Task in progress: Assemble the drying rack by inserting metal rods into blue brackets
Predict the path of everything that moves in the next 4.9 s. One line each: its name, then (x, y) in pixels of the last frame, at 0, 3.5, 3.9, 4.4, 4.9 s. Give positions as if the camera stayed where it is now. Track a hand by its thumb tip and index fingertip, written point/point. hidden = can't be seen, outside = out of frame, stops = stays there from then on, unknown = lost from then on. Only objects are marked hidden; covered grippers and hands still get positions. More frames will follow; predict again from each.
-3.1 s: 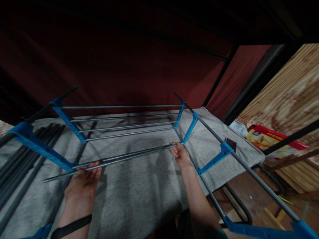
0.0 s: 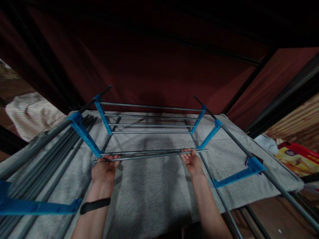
grey metal rod: (152, 156) (162, 153) (158, 152) (151, 154) (148, 155)
left hand: (107, 161)/(106, 157) (110, 145)/(108, 141) (106, 149)/(104, 149) (107, 155)/(102, 157) (108, 160)/(107, 156)

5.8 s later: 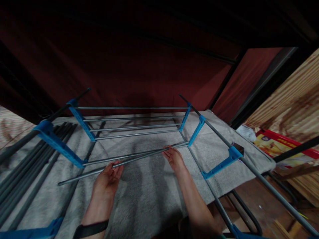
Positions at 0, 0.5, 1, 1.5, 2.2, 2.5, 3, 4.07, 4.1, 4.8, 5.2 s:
grey metal rod: (134, 160) (132, 161) (134, 166) (132, 169) (124, 164) (124, 163) (126, 163) (132, 160) (132, 160) (111, 131) (112, 145)
left hand: (116, 166)/(114, 164) (117, 166)/(118, 166) (142, 166)/(143, 165) (147, 171)/(152, 161) (126, 167)/(134, 158) (122, 167)/(130, 159) (127, 164)/(131, 159) (134, 161)/(136, 159) (134, 161)/(136, 158) (129, 149)/(128, 147) (133, 148)/(134, 146)
right hand: (168, 148)/(170, 148) (169, 144)/(169, 147) (162, 144)/(161, 147) (160, 146)/(161, 148) (159, 148)/(160, 149) (164, 148)/(165, 147) (172, 145)/(173, 146) (165, 144)/(165, 143) (164, 144)/(165, 143) (134, 168)/(133, 156) (156, 155)/(152, 152)

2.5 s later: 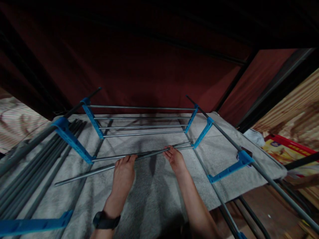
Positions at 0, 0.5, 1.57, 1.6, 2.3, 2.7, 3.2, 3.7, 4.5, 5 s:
grey metal rod: (131, 161) (132, 161) (139, 159) (139, 159) (122, 129) (121, 143) (146, 149) (148, 151) (150, 152) (147, 154)
left hand: (129, 165)/(136, 157) (134, 163)/(137, 158) (141, 160)/(142, 157) (141, 159)/(142, 157) (139, 148)/(138, 146) (142, 147)/(143, 145) (132, 146)/(132, 148) (114, 152)/(114, 151) (109, 153)/(109, 154) (125, 156)/(123, 156)
right hand: (170, 148)/(171, 148) (178, 146)/(178, 147) (171, 144)/(171, 143) (171, 144)/(171, 143) (142, 166)/(141, 155) (162, 155)/(159, 152) (185, 153)/(181, 150) (183, 153)/(182, 150) (178, 152)/(175, 150) (175, 153)/(172, 151)

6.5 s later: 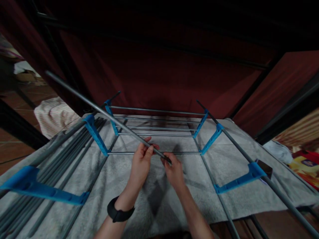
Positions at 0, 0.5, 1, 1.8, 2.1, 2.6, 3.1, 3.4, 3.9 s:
grey metal rod: (137, 137) (151, 143) (144, 159) (146, 160) stops
left hand: (153, 146)/(151, 139) (149, 152)/(150, 142) (147, 163)/(146, 159) (146, 161)/(146, 161) (145, 163)/(144, 162) (143, 163)/(143, 161) stops
right hand: (163, 160)/(161, 156) (173, 152)/(171, 148) (183, 149)/(183, 148) (188, 149)/(189, 149) (192, 149)/(193, 150) (196, 150)/(196, 150) (193, 149)/(195, 151) stops

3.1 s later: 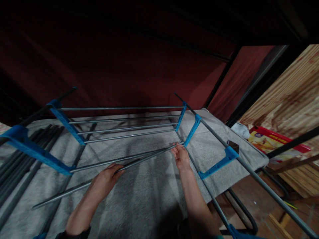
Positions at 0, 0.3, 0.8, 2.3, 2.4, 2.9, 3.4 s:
grey metal rod: (125, 167) (125, 167) (126, 166) (127, 164) (131, 162) (144, 158) (150, 155)
left hand: (123, 170)/(124, 169) (122, 171)/(121, 169) (123, 170)/(123, 167) (117, 169)/(120, 165) (115, 169)/(120, 165) (103, 166)/(106, 163) (93, 164)/(85, 159)
right hand: (176, 143)/(178, 145) (176, 144)/(178, 145) (176, 144)/(178, 145) (177, 147)/(177, 148) (179, 147)/(180, 147) (186, 148)/(187, 148) (188, 147)/(188, 149)

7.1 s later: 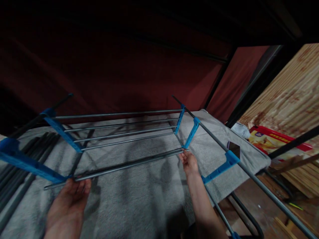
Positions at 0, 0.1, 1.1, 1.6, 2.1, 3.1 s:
grey metal rod: (127, 167) (131, 165) (131, 166) (129, 166) (134, 164) (116, 160)
right hand: (184, 151)/(185, 151) (185, 152)/(187, 151) (189, 151)/(187, 151) (187, 149)/(187, 150) (179, 150)/(179, 152) (177, 159)/(178, 156)

